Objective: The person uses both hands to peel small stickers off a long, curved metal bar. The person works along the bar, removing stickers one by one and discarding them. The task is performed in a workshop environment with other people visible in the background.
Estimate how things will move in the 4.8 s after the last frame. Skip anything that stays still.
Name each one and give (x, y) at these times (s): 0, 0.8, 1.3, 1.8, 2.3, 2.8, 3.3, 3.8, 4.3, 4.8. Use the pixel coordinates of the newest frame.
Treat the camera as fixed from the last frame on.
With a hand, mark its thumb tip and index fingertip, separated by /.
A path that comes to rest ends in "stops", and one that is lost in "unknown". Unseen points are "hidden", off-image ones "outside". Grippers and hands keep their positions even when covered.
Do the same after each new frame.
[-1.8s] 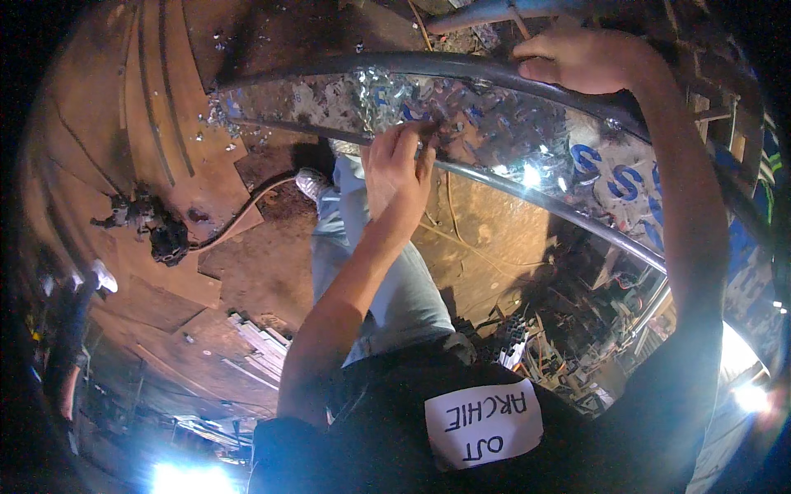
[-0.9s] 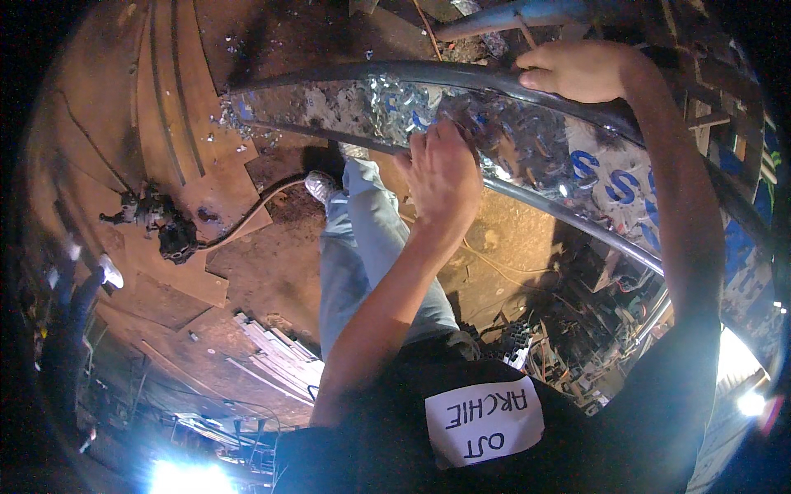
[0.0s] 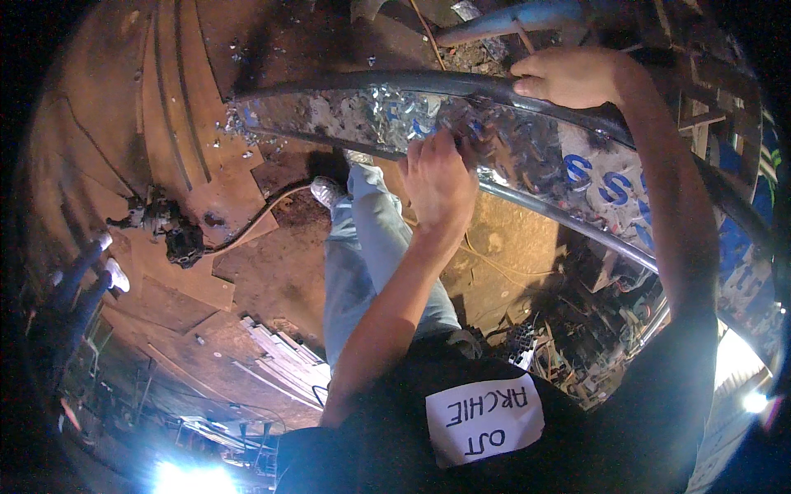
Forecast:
left hand: (461, 142)/(453, 144) (431, 128)/(418, 113) (438, 111)/(428, 102) (436, 119)/(429, 101) (442, 122)/(430, 98) (447, 107)/(436, 91) (439, 109)/(434, 97) (442, 111)/(435, 95) (425, 100)/(421, 95) (439, 117)/(431, 97)

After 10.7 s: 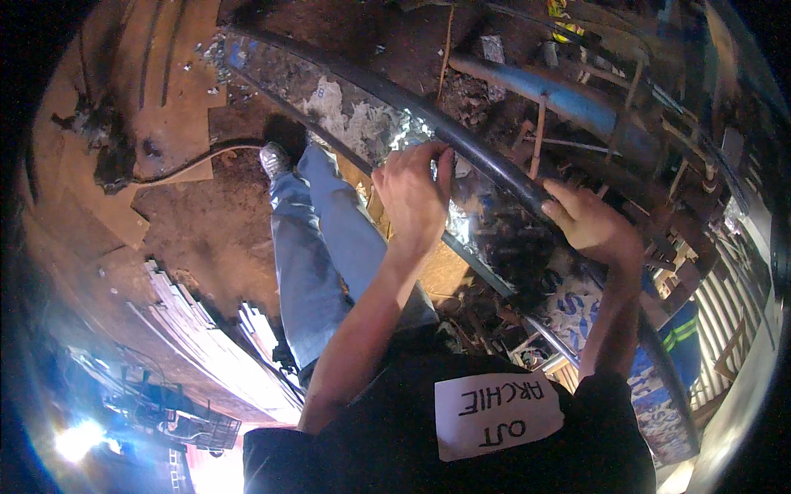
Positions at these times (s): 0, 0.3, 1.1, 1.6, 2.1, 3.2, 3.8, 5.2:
right hand: (545, 204)/(546, 186) (545, 203)/(544, 182) (546, 202)/(547, 182) (549, 200)/(546, 181) (549, 200)/(548, 179) (536, 201)/(532, 187) (537, 202)/(533, 189) (535, 195)/(530, 180)

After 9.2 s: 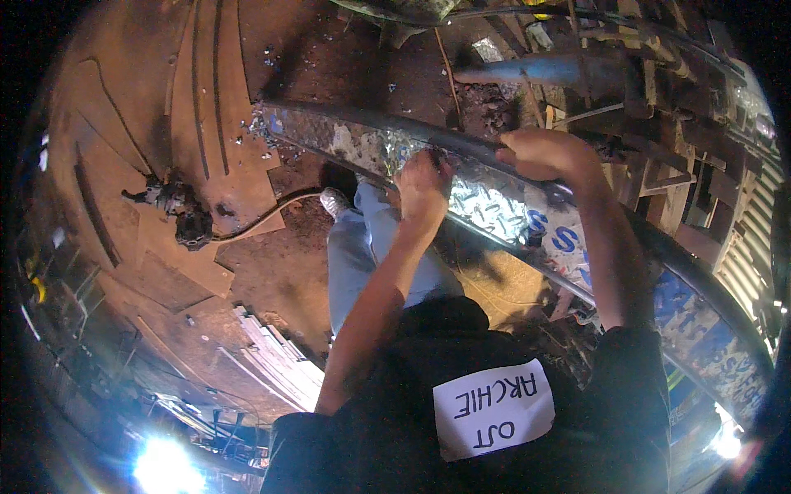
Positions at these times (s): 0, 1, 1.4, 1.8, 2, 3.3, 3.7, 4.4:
small sticker film scrap: (435, 156) (427, 158) (415, 150) (425, 165) (426, 159) hidden hidden hidden
left hand: (440, 157)/(431, 152) (432, 160)/(428, 155) (424, 149)/(420, 152) (432, 161)/(425, 153) stops

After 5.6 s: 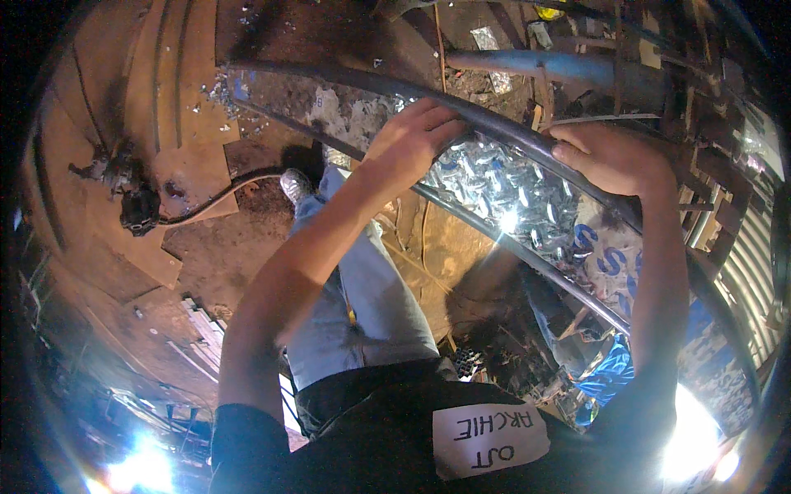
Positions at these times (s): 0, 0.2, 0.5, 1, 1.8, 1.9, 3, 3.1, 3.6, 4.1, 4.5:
left hand: (447, 142)/(464, 126) (450, 141)/(469, 123) (465, 129)/(477, 112) (440, 142)/(451, 126) (473, 132)/(476, 116) (470, 130)/(475, 116) (124, 219)/(118, 219) (128, 214)/(123, 214) (160, 158)/(162, 159) (155, 253)/(159, 250) (173, 284)/(180, 282)
right hand: (555, 148)/(552, 135) (556, 149)/(553, 132) (554, 147)/(556, 129) (554, 151)/(553, 144) (548, 139)/(549, 127) (547, 140)/(548, 128) (424, 168)/(438, 129) (420, 235)/(432, 210) (454, 267)/(458, 255) (430, 171)/(453, 143) (430, 166)/(436, 149)

